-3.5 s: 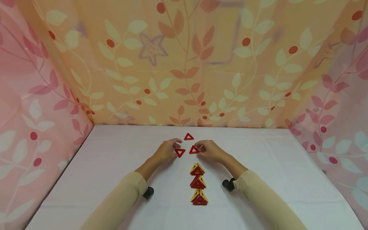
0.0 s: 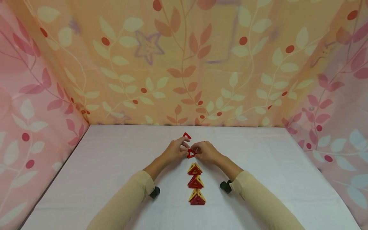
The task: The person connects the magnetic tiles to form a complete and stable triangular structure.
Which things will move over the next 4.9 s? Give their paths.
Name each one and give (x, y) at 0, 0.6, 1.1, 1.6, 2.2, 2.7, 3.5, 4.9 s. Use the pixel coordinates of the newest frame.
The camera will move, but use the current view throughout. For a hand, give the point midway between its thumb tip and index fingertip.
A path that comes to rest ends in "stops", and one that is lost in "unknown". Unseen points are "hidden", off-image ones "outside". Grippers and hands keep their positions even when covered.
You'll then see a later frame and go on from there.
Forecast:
red and yellow triangular magnetic tile: hidden (205, 145) (206, 146) (201, 147) (197, 148) (196, 150) (194, 150) (195, 153)
right hand: (192, 153) (200, 145) (205, 145) (200, 147) (196, 148) stops

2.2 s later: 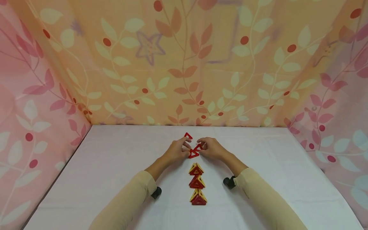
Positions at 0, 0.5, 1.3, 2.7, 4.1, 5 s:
right hand: (198, 148) (198, 148) (195, 151) (196, 148) (194, 154) (194, 155)

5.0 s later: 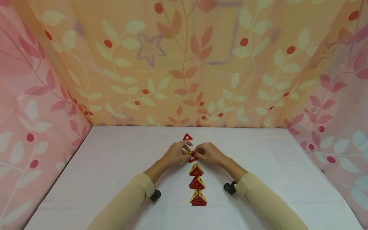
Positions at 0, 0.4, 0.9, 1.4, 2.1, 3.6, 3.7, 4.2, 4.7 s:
red and yellow triangular magnetic tile: (187, 137) (187, 137) (187, 137) (187, 137) (186, 137) (199, 151) (199, 151) (199, 153) (197, 155)
right hand: (194, 156) (194, 155) (192, 154) (190, 140) (188, 139) (200, 150) (200, 150) (200, 153) (199, 155)

